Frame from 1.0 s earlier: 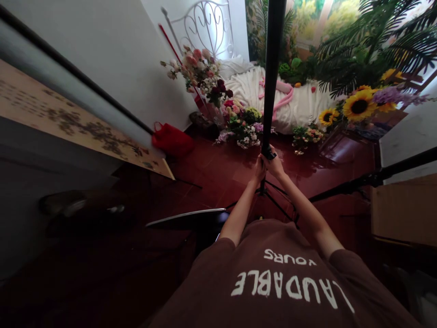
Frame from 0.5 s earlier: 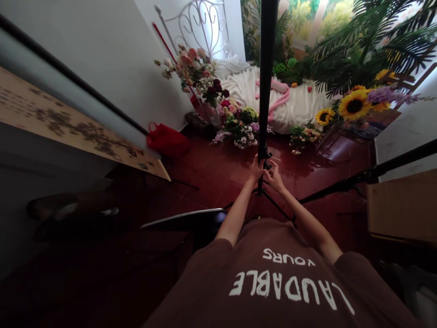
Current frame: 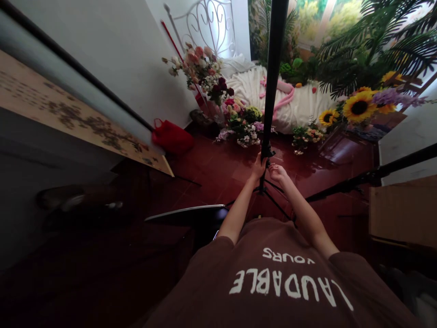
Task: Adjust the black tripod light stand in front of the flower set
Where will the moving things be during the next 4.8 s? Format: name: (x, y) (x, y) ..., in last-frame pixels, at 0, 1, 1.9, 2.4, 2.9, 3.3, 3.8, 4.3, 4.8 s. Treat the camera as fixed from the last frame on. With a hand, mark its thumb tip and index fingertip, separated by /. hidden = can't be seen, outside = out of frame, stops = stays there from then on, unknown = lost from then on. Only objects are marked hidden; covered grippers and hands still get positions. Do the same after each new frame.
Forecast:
black tripod light stand with dangling plug: (362, 179) (362, 179) (385, 168) (388, 167) (397, 165) (414, 159) (404, 161) (403, 161) (397, 162)
left hand: (267, 156)/(264, 152) (296, 186)/(295, 184) (353, 188)/(354, 179) (350, 188)/(352, 179) (352, 186)/(350, 179) stops
right hand: (270, 166)/(273, 163) (333, 197)/(332, 201) (354, 190)/(359, 190) (352, 184)/(362, 181) (368, 160)/(367, 166) (395, 143)/(390, 147) (358, 193)/(362, 186) (366, 187)/(369, 186) (358, 189)/(356, 185)

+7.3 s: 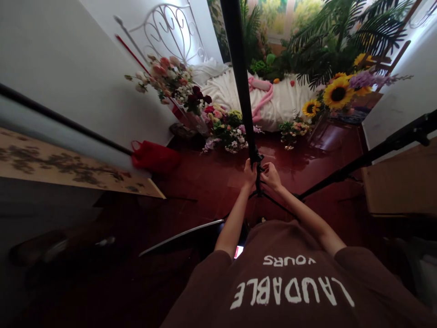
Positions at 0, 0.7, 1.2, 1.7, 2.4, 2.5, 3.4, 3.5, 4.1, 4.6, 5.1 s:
black tripod light stand: (250, 134) (249, 127) (250, 125) (250, 125) (244, 129) stops
black tripod light stand with dangling plug: (376, 153) (376, 153) (376, 153) (376, 153) (376, 153) (396, 139) (388, 138) (385, 139) (392, 142) (373, 150) (365, 157)
left hand: (255, 161)/(255, 159) (252, 138)/(255, 139) (251, 139)/(254, 140) (254, 150)/(249, 142) (323, 178)/(323, 173) (336, 175)/(335, 169) (346, 174)/(343, 168) (345, 174)/(343, 168) (345, 174)/(342, 168) (341, 175)/(340, 166) (341, 175)/(340, 167)

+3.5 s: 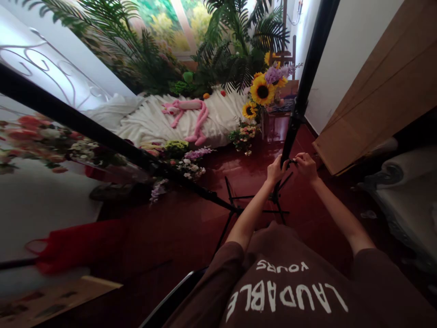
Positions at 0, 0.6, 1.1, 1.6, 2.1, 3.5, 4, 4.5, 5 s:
black tripod light stand: (158, 168) (158, 168) (158, 168) (158, 168) (158, 168) (158, 168) (165, 166) stops
black tripod light stand with dangling plug: (296, 121) (297, 125) (292, 135) (290, 143) (290, 143) (287, 151) stops
left hand: (287, 160)/(285, 156) (287, 161)/(284, 156) (285, 162)/(282, 155) (285, 162)/(283, 156) (287, 162)/(283, 156) (206, 199)/(197, 197) unknown
right hand: (294, 160)/(293, 162) (282, 124)/(297, 91) (281, 148)/(281, 139) (289, 164)/(295, 145) (295, 160)/(296, 152) (274, 192)/(273, 191) (232, 190)/(232, 195) (212, 191)/(220, 195) (208, 193)/(205, 184)

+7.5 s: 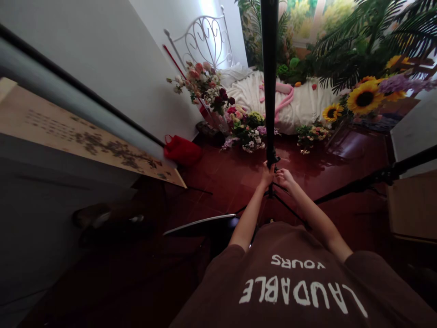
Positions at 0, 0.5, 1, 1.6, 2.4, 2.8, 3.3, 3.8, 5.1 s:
black tripod light stand with dangling plug: (377, 176) (377, 176) (377, 176) (388, 170) (394, 167) (400, 166) (405, 164) (431, 154) (425, 157)
left hand: (274, 162)/(271, 159) (273, 167)/(267, 164) (303, 187)/(300, 184) (369, 184)/(370, 177) (369, 185)/(369, 179) (369, 185)/(370, 179) (364, 188)/(368, 176) (367, 185)/(366, 178) (367, 185)/(367, 178)
right hand: (276, 162)/(273, 163) (293, 184)/(295, 181) (344, 226)/(349, 225) (373, 204)/(369, 201) (371, 190)/(375, 190) (370, 195)/(374, 190) (373, 164)/(370, 168) (407, 138)/(396, 149) (379, 185)/(381, 181)

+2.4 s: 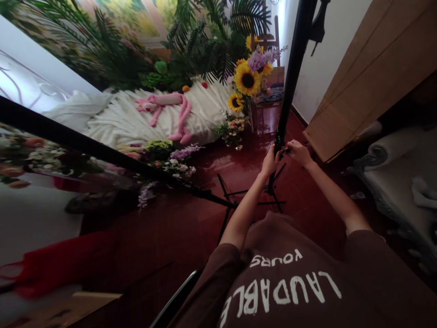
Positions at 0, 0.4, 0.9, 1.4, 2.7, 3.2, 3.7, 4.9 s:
black tripod light stand with dangling plug: (281, 129) (281, 128) (282, 125) (285, 110) (285, 114) (285, 115) (273, 137) (273, 137)
right hand: (285, 152)/(287, 151) (285, 158)/(285, 152) (270, 135)/(272, 138) (271, 105)/(272, 116) (286, 146)/(286, 141) (287, 147)/(284, 146) (283, 165)/(282, 167) (208, 193)/(211, 189)

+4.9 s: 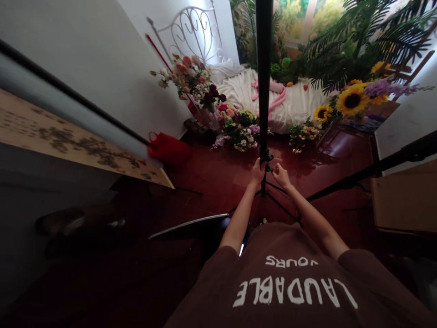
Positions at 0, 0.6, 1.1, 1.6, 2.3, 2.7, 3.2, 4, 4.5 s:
black tripod light stand: (264, 135) (264, 131) (264, 127) (264, 126) (259, 128) stops
black tripod light stand with dangling plug: (376, 169) (376, 169) (376, 169) (376, 169) (376, 169) (401, 150) (399, 152) (395, 152) (392, 156)
left hand: (265, 161)/(263, 158) (266, 150)/(264, 146) (266, 142)/(265, 139) (273, 154)/(261, 143) (325, 182)/(324, 172) (354, 181)/(355, 174) (355, 181)/(357, 176) (356, 181)/(355, 174) (353, 181)/(354, 173)

